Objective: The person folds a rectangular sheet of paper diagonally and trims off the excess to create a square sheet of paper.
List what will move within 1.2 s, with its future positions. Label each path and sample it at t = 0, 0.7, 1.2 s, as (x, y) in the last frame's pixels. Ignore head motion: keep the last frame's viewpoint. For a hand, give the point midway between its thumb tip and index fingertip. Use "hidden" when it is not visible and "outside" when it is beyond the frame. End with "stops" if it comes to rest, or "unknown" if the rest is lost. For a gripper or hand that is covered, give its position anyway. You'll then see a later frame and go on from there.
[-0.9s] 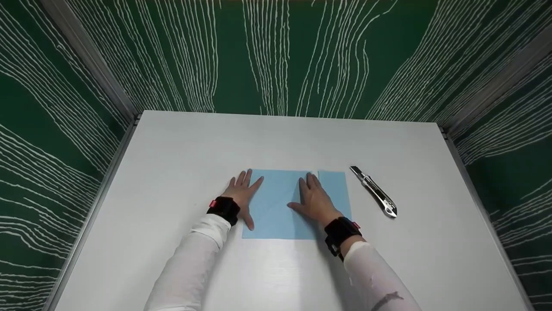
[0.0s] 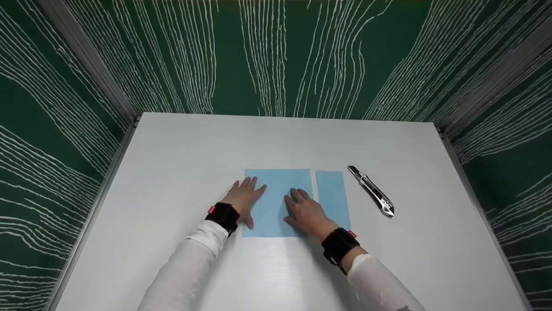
left hand: (271, 205) (274, 217) (275, 218)

